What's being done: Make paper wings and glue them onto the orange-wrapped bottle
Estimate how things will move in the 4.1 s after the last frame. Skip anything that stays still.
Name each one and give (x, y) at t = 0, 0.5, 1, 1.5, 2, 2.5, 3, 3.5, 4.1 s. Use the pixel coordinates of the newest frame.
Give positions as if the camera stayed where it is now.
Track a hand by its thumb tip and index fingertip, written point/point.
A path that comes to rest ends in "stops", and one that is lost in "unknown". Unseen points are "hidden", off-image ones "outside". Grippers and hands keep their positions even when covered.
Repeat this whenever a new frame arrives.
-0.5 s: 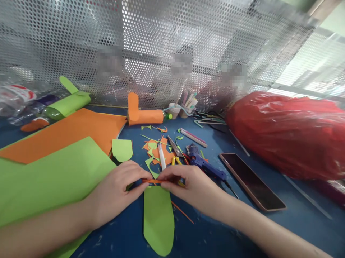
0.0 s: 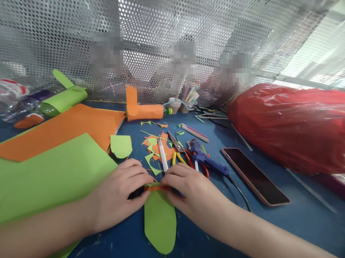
long green paper wing: (160, 219) (160, 219) (160, 219) (160, 214) (157, 215) (167, 209) (168, 212) stops
short orange straw piece: (155, 188) (159, 192) (149, 161) (147, 173) (149, 173) (142, 173) stops
blue hot glue gun: (203, 156) (202, 155) (203, 155) (202, 157) (196, 165) (193, 176) (180, 190) (178, 190) (178, 188)
left hand: (149, 186)/(155, 187) (148, 186)/(155, 191) (142, 169)/(144, 168) (151, 192)/(151, 190) (150, 190)/(156, 183) (154, 227)/(168, 211) (156, 231)/(173, 212) (156, 231)/(174, 212) (159, 240)/(171, 222)
right hand: (163, 188)/(159, 193) (209, 165)/(206, 156) (211, 165)/(203, 158) (191, 172)/(191, 159) (186, 173)/(182, 169) (184, 191)/(177, 187) (175, 209)/(160, 186) (172, 205)/(158, 190) (174, 209)/(158, 187)

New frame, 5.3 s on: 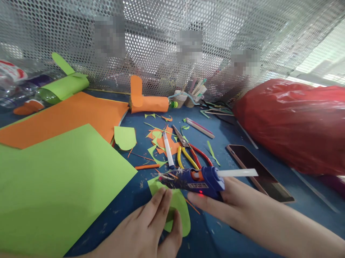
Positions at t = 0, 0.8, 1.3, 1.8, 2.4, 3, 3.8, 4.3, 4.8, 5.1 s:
short orange straw piece: (147, 167) (147, 167) (147, 167) (147, 167) (147, 167) (144, 168) (160, 178) stops
blue hot glue gun: (196, 181) (208, 175) (207, 176) (229, 147) (209, 155) (214, 152) stops
left hand: (164, 228)/(176, 216) (166, 228)/(178, 219) (166, 226)/(179, 217) (163, 225)/(177, 216) (161, 225)/(175, 220) (162, 224)/(174, 222) stops
right hand: (190, 201)/(175, 181) (200, 184)/(201, 193) (198, 186)/(187, 183) (215, 154)/(217, 159) (208, 169)/(208, 157) (148, 169)/(149, 169) (165, 176)/(167, 181) (162, 177)/(165, 182) (161, 178)/(165, 181) (162, 179)/(162, 177)

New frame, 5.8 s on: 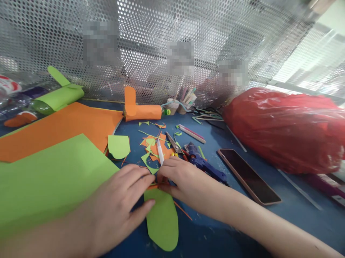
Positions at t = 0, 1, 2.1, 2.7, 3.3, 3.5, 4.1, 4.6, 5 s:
long green paper wing: (162, 218) (161, 219) (154, 207) (156, 198) (152, 176) (149, 166) (149, 163) (148, 169) (150, 172)
short orange straw piece: (155, 187) (158, 187) (152, 178) (153, 171) (150, 156) (145, 148) (144, 147) (145, 149) (147, 150)
blue hot glue gun: (200, 158) (200, 158) (200, 158) (200, 158) (200, 158) (203, 161) (204, 155) (179, 175) (176, 173)
left hand: (153, 197)/(156, 181) (143, 191)/(150, 200) (147, 178)/(148, 175) (143, 168)/(151, 169) (142, 160)/(145, 156) (138, 152)/(140, 148) (139, 150)/(139, 148) (140, 155)/(142, 151) (142, 157)/(144, 152)
right hand: (159, 185)/(160, 186) (174, 194)/(166, 194) (166, 178)/(164, 180) (164, 171)/(161, 173) (201, 154)/(201, 147) (204, 174)/(202, 160) (194, 162)/(192, 182) (169, 188)/(168, 200) (167, 184)/(171, 199)

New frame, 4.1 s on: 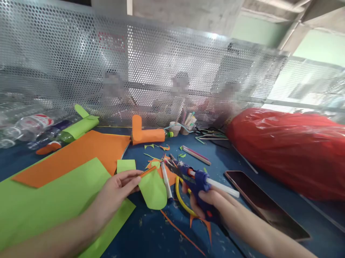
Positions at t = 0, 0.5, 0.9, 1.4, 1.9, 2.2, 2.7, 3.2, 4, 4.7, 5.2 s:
long green paper wing: (153, 188) (152, 194) (154, 198) (154, 198) (155, 197) (155, 196) (155, 198) (157, 194) (156, 196) (157, 192) (156, 192)
blue hot glue gun: (195, 181) (175, 199) (174, 198) (172, 199) (173, 198) (176, 196) (173, 199) (181, 192) (178, 195) (183, 187) (186, 185)
left hand: (144, 175)/(144, 172) (145, 180)/(146, 176) (146, 182)/(148, 177) stops
right hand: (193, 187)/(194, 209) (170, 213)/(172, 230) (168, 210)/(175, 229) (164, 212)/(174, 231) (165, 209)/(176, 233) (166, 208)/(171, 220) (164, 213)/(179, 238) (170, 200)/(186, 226) (169, 209)/(186, 232) (173, 196)/(185, 218) (175, 192)/(188, 219)

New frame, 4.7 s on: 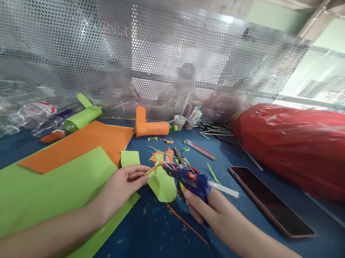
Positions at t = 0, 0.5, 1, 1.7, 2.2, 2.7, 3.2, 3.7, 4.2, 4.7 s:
long green paper wing: (162, 183) (162, 183) (157, 186) (168, 211) (169, 235) (172, 240) (173, 246) (171, 237) (169, 235) (164, 223)
short orange straw piece: (154, 168) (153, 167) (153, 166) (168, 191) hidden hidden hidden hidden hidden hidden
blue hot glue gun: (191, 180) (194, 178) (200, 163) (209, 175) stops
left hand: (153, 175)/(153, 170) (152, 175)/(152, 170) (149, 171)/(149, 165) (156, 192)/(161, 191) (160, 205)/(173, 210) (166, 212)/(172, 211) (164, 217)/(174, 219) (163, 209)/(169, 206) (163, 203)/(168, 202) (159, 193)/(163, 186)
right hand: (180, 188)/(191, 209) (182, 184)/(194, 211) (201, 175)/(201, 168) (197, 179)/(188, 179) (173, 209)/(174, 213) (175, 212)/(175, 221) (174, 218)/(171, 224) (184, 215)/(170, 210) (178, 205)/(169, 204) (179, 198)/(168, 194)

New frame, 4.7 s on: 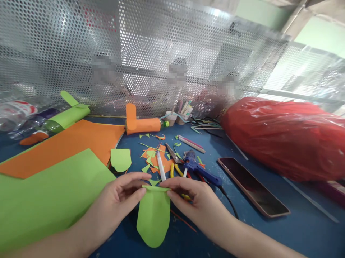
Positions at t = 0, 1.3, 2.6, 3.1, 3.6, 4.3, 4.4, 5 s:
long green paper wing: (154, 216) (157, 225) (156, 224) (156, 221) (155, 216) (153, 235) (149, 231) (153, 222)
short orange straw piece: hidden hidden (156, 190) hidden hidden (165, 218) (170, 205) hidden
left hand: (148, 188)/(153, 180) (151, 194)/(154, 193) (147, 191)/(153, 183) (151, 193)/(153, 187) (148, 187)/(151, 183) (157, 203)/(162, 203) (155, 196)/(159, 197) (151, 160)/(155, 159)
right hand: (168, 191)/(157, 188) (163, 197)/(158, 197) (164, 190)/(158, 191) (164, 194)/(159, 192) (166, 194)/(159, 192) (163, 217)/(153, 217) (165, 209)/(158, 212) (165, 215)/(156, 212)

